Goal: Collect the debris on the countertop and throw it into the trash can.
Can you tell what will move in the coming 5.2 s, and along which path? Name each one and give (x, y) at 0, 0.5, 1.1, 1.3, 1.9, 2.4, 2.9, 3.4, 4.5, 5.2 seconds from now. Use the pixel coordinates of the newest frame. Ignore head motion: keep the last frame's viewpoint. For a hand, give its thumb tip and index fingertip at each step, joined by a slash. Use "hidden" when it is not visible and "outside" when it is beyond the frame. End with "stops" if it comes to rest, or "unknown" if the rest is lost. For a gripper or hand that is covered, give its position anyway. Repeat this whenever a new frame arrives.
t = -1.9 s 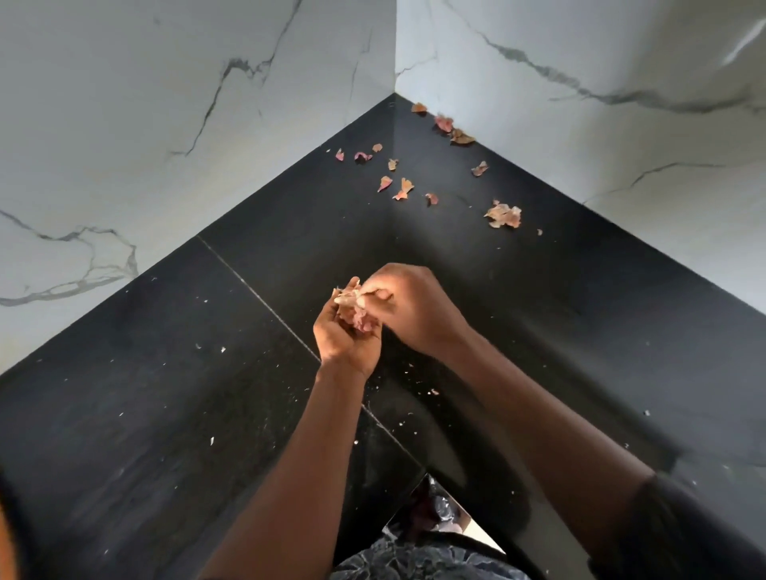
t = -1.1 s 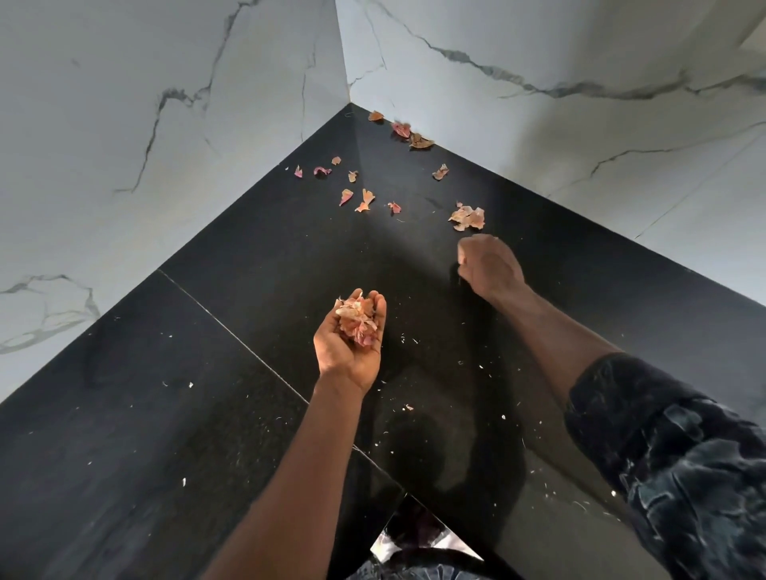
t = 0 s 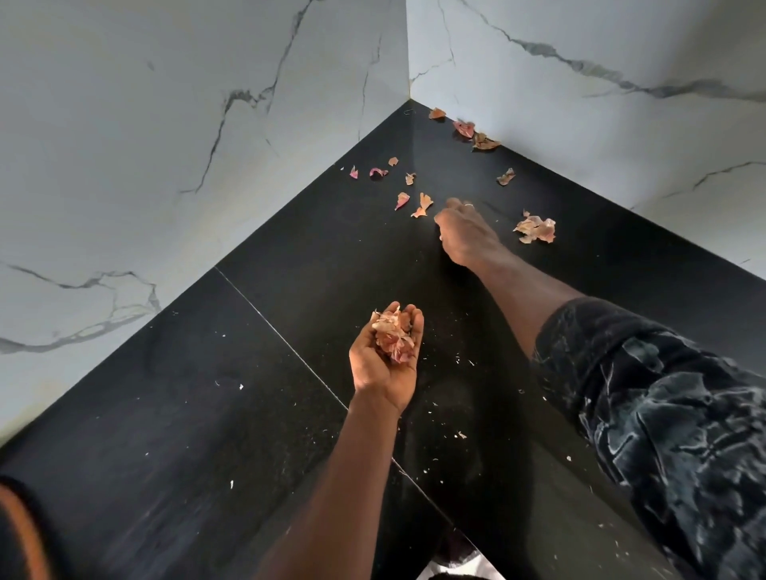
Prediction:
handful of onion peels: (393, 335) (387, 332) (375, 344) (368, 360) (439, 540) outside outside (454, 565) outside hidden
left hand: (384, 321)/(403, 307) (377, 319)/(395, 305) (378, 329)/(394, 312) (373, 330)/(387, 315) (435, 470)/(449, 453) outside outside (431, 529)/(446, 543) outside (476, 501)/(443, 414)
right hand: (445, 233)/(443, 231) (431, 251)/(425, 250) (383, 351)/(372, 353) (389, 349)/(369, 344) (475, 455)/(440, 433) outside outside (461, 541)/(455, 544) outside (513, 464)/(526, 404)

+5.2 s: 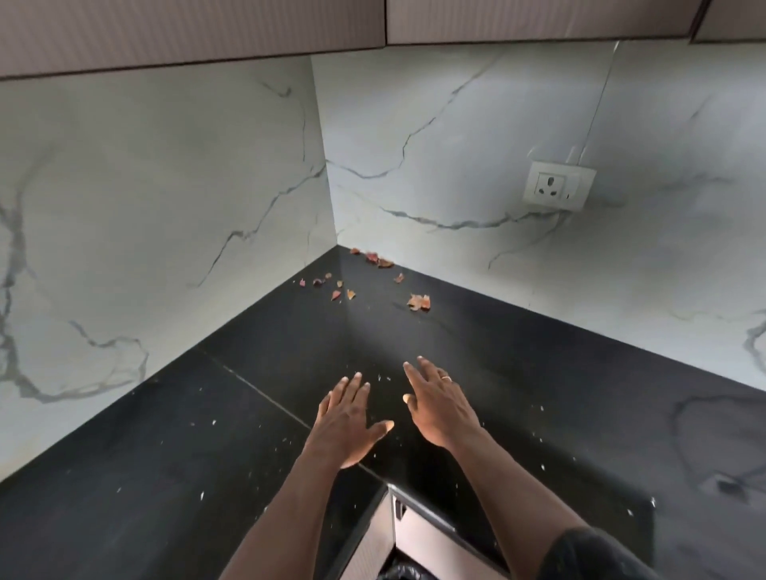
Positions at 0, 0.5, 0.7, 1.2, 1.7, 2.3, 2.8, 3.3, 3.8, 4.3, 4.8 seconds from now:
broad tan onion peel: (424, 303) (424, 303) (424, 303) (424, 303) (401, 322) (373, 346) (371, 336) stops
pale tan onion peel: (414, 303) (414, 303) (414, 303) (414, 303) (414, 303) (414, 303) (384, 304) hidden hidden hidden hidden
pale pink onion peel: hidden hidden hidden hidden (415, 293) (415, 293) (415, 293) (412, 293) (365, 329) hidden hidden
small brownish onion peel: (399, 277) (399, 277) (399, 277) (399, 277) (399, 277) (399, 277) (399, 277) (399, 277) (399, 277) (384, 290) (367, 305)
left hand: (389, 418)/(365, 376) (395, 354)/(372, 326) (393, 344)/(373, 318) (380, 323)/(365, 304) (370, 304)/(377, 308) (352, 325)/(371, 322) (349, 313)/(368, 318) (352, 319)/(367, 317) (346, 318)/(365, 319) (356, 315)/(367, 316) (353, 312)/(365, 314)
right hand: (407, 392)/(408, 356) (413, 337)/(410, 309) (416, 331)/(415, 306) (401, 328)/(402, 300) (424, 317)/(423, 312) (384, 307)/(381, 307) (381, 300)/(379, 303) (416, 299)/(411, 286) (374, 305)/(370, 307) (394, 285)/(393, 270) (370, 294)/(368, 297)

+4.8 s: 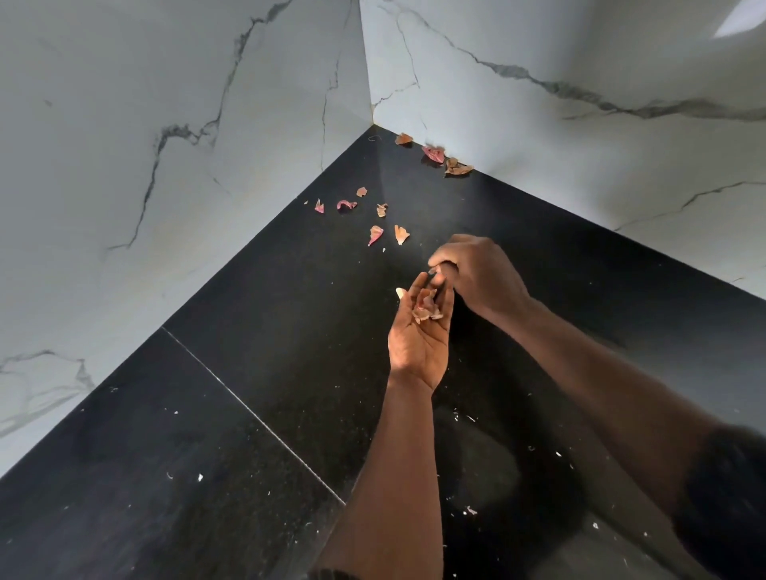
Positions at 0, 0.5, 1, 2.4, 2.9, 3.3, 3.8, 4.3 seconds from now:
broad tan onion peel: (426, 305) (421, 309) (371, 292) (356, 296) (352, 283) (357, 267) (380, 252) (387, 240)
large brown onion peel: (457, 167) (457, 167) (457, 167) (457, 167) (457, 167) (457, 167) (447, 178) (437, 189)
left hand: (410, 292)/(427, 283) (408, 295)/(432, 285) (359, 276)/(380, 265) (343, 286)/(360, 271) (344, 270)/(358, 255) (347, 254)/(365, 240) (374, 236)/(388, 221) (382, 219)/(392, 207)
right hand: (441, 258)/(436, 259) (414, 241)/(401, 231) (400, 243)/(392, 232) (385, 226)/(377, 210) (391, 225)/(384, 221) (387, 211)/(380, 213) (444, 185)/(443, 166) (446, 186)/(437, 186)

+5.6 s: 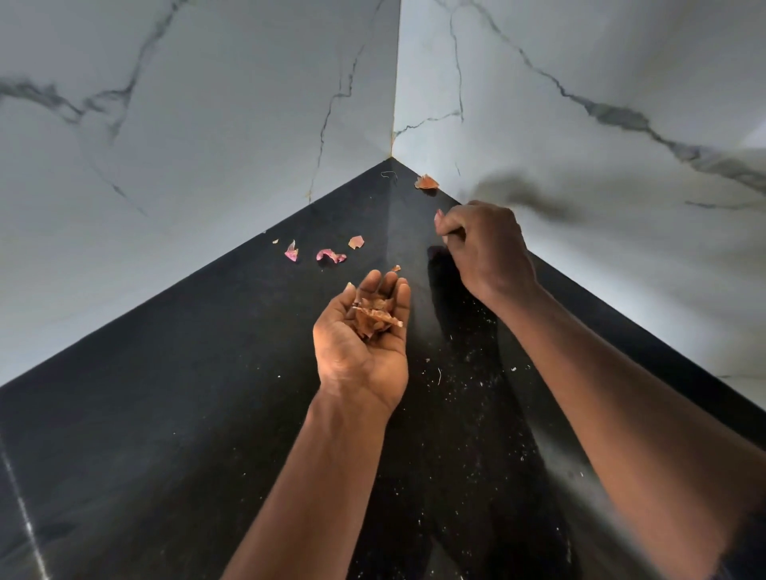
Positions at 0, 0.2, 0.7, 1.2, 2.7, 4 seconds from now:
broad tan onion peel: (372, 321) (375, 308) (341, 311) (324, 322) (289, 317) (231, 331)
large brown onion peel: (377, 317) (379, 305) (346, 311) (328, 322) (292, 319) hidden
large pink onion peel: (440, 221) (402, 243) (346, 287) (332, 298) (292, 289) (229, 301)
orange-brown onion peel: (426, 183) (426, 183) (416, 207) (404, 238) hidden hidden
left hand: (363, 287)/(388, 274) (363, 277)/(390, 263) (339, 279)/(356, 261) (320, 287)/(340, 271) (284, 289)/(298, 269) (226, 306)/(235, 279)
right hand: (448, 225)/(440, 235) (413, 248)/(401, 236) (430, 217)/(418, 195) (414, 239)/(399, 237) (364, 234)/(356, 218) (286, 253)/(269, 233)

